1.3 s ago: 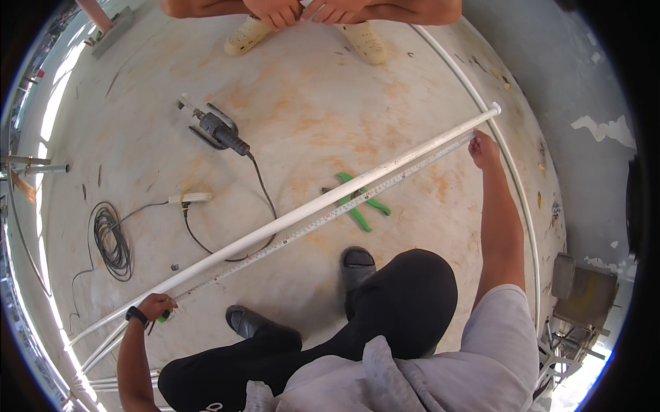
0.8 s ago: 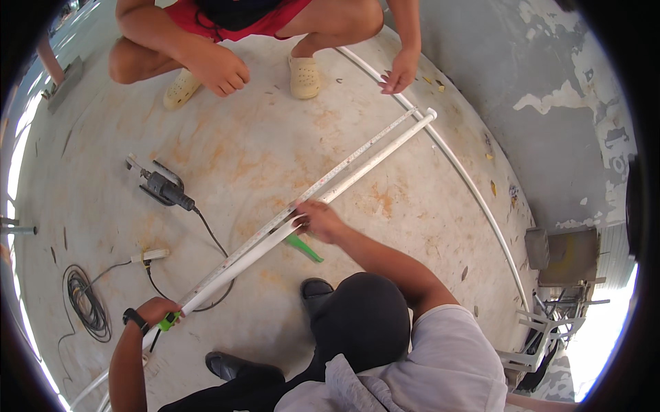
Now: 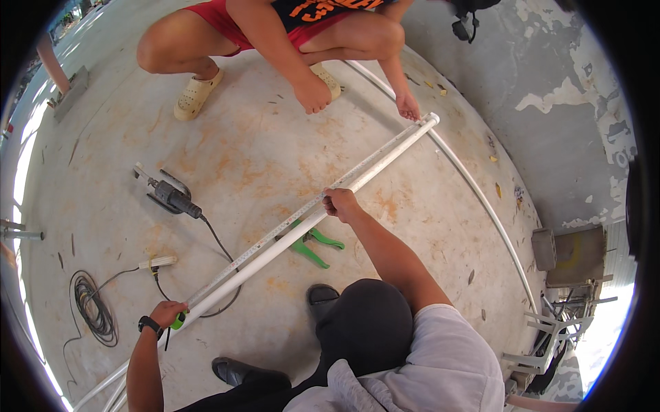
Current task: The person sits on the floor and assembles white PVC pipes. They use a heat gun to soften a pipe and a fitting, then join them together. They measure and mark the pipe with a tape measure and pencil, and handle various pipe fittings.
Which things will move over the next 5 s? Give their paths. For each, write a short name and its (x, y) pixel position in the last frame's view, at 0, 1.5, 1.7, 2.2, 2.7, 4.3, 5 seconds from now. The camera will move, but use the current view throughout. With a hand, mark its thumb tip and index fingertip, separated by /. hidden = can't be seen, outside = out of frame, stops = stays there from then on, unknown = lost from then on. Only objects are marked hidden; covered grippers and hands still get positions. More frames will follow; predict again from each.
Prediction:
long white PVC pipe with elbow: (263, 261) (268, 256) (268, 256) (215, 300) (207, 310) (188, 330) (179, 336)
green tape measure: (178, 319) (188, 315) (189, 315) (159, 340) (158, 346) (163, 341) (150, 363)
left hand: (185, 305)/(187, 313) (195, 300)/(195, 308) (194, 300)/(195, 308) (165, 326)/(163, 330) (161, 338)/(161, 340) (167, 338)/(167, 339) (151, 351)/(151, 351)
right hand: (324, 189)/(324, 197) (331, 187)/(330, 194) (332, 187)/(332, 194) (343, 183)/(345, 188) (348, 180)/(349, 184) (221, 308)/(221, 290) (225, 311)/(222, 297)

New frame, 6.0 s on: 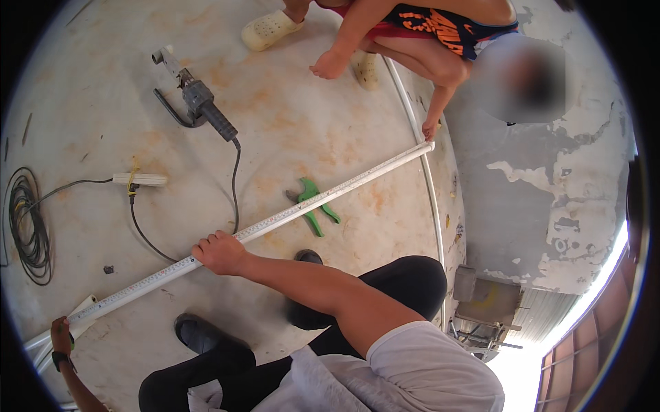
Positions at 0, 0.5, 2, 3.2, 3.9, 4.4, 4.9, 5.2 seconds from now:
long white PVC pipe with elbow: (175, 272) (194, 261) (121, 300) (106, 303) (99, 306) stops
green tape measure: (68, 332) (89, 329) (71, 332) (71, 325) stops
left hand: (64, 321)/(63, 318) (86, 312)/(85, 313) (73, 324)/(67, 319) stops
right hand: (207, 258)/(205, 253) (249, 241)/(248, 232) (277, 224)/(272, 212) (279, 219)/(275, 206) (280, 218)/(276, 204) (279, 217)/(275, 204) (266, 213)/(270, 199) (238, 221)/(245, 214)

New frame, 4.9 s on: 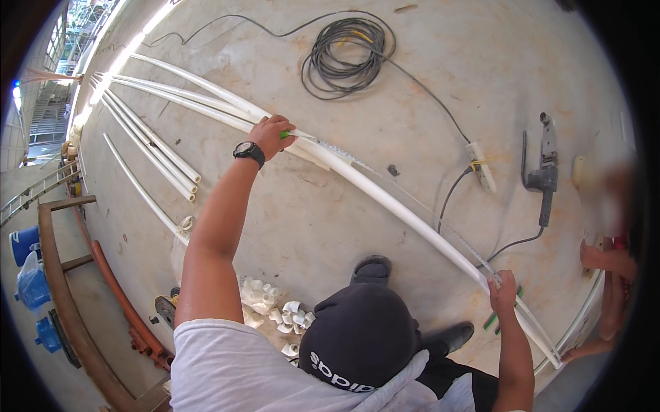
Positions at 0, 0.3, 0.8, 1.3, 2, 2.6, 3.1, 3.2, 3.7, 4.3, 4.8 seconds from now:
long white PVC pipe with elbow: (335, 165) (335, 165) (339, 161) (340, 164) (339, 161) (333, 157) (330, 157) (325, 155) (338, 163) (413, 235) (468, 267)
green tape measure: (285, 134) (283, 134) (285, 132) (287, 133) (289, 131) (289, 132) (288, 133) (288, 134) (286, 139) (298, 166) (406, 230)
left hand: (293, 138)/(292, 128) (293, 138)/(292, 128) (294, 133)/(293, 125) (295, 137)/(295, 127) (297, 136)/(296, 126) (296, 137)/(296, 126) (298, 136)/(295, 126) (298, 136)/(295, 126) (297, 135)/(295, 124) (304, 153)/(306, 144) (418, 224)/(414, 208)
right hand: (488, 280)/(498, 276) (482, 266)/(486, 267) (433, 211)/(433, 204) (461, 231)/(462, 230) (411, 187)/(413, 186) (401, 169)/(399, 165) (359, 189)/(362, 168) (363, 191)/(369, 170) (431, 245)/(436, 229) (453, 285)/(459, 271) (509, 324)/(515, 311)

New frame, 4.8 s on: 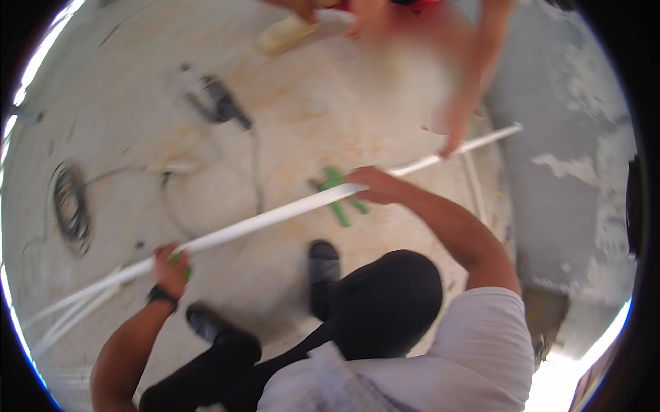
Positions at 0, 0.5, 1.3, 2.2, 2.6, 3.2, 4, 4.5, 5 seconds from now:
long white PVC pipe with elbow: (247, 227) (227, 230) (231, 226) (209, 235) (181, 244) (154, 250) (207, 228) (212, 227) (228, 220)
green tape measure: (181, 266) (220, 238) (223, 234) (219, 234) (117, 264) (144, 327) stops
yellow pencil: hidden hidden hidden hidden hidden hidden hidden (59, 313) (249, 220)
left hand: (183, 252)/(174, 246) (226, 231)/(212, 227) (228, 228)/(214, 223) (224, 228)/(211, 223) (126, 264)/(118, 262) (141, 363)/(135, 357) (157, 405)/(152, 402) (67, 353)/(66, 355) (215, 235)/(218, 233)
right hand: (356, 198)/(346, 186) (367, 185)/(360, 174) (303, 211)/(311, 204) (236, 227)/(245, 221) (242, 219)/(247, 214) (248, 211)/(249, 201) (238, 218)/(243, 210) (235, 218)/(242, 212) (232, 221)/(239, 213)

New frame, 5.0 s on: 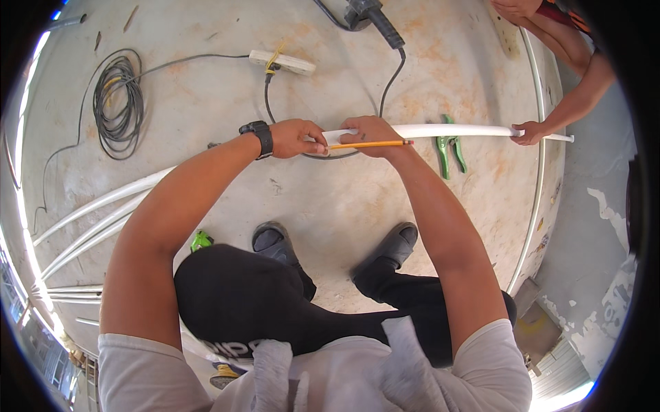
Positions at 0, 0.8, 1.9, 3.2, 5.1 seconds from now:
long white PVC pipe with elbow: (332, 137) (330, 143) (347, 144) (340, 139) (323, 145)
yellow pencil: (366, 144) (372, 118) (394, 119) (379, 131) (399, 116)
left hand: (323, 151)/(323, 150) (329, 136)/(329, 132) (323, 140)/(327, 136) (322, 139)/(327, 135) (322, 140)/(324, 130)
right hand: (341, 139)/(344, 132) (339, 137)/(342, 132) (357, 121)/(352, 122) (344, 136)/(342, 133) (359, 123)/(361, 132)

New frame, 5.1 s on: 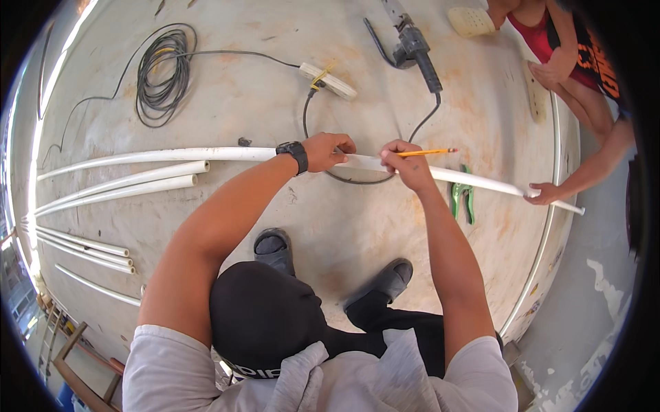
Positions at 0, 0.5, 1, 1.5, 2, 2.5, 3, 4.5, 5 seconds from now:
long white PVC pipe with elbow: (351, 161) (228, 156) (199, 169) stops
yellow pencil: (423, 152) (357, 151) (270, 154) (271, 167) (293, 165) (290, 177) (279, 196) (221, 234) (223, 232)
clear plastic pack of white pipe couplings: hidden hidden (225, 331) (225, 331) (225, 331) (229, 322) (231, 322) (214, 266) (217, 265)
left hand: (347, 159)/(350, 151) (216, 209)/(204, 195) (273, 345)/(273, 348) (296, 374)/(296, 374) (255, 343)/(266, 345) (207, 322)/(205, 328) (215, 314)/(215, 332) (234, 255)/(227, 251) (237, 259)/(233, 257)
right hand: (385, 151)/(385, 160) (360, 155)/(358, 150) (278, 165)/(276, 144) (278, 178)/(281, 156) (301, 174)/(303, 157) (299, 188)/(300, 171) (288, 208)/(287, 188) (233, 243)/(231, 234) (237, 239)/(235, 230)

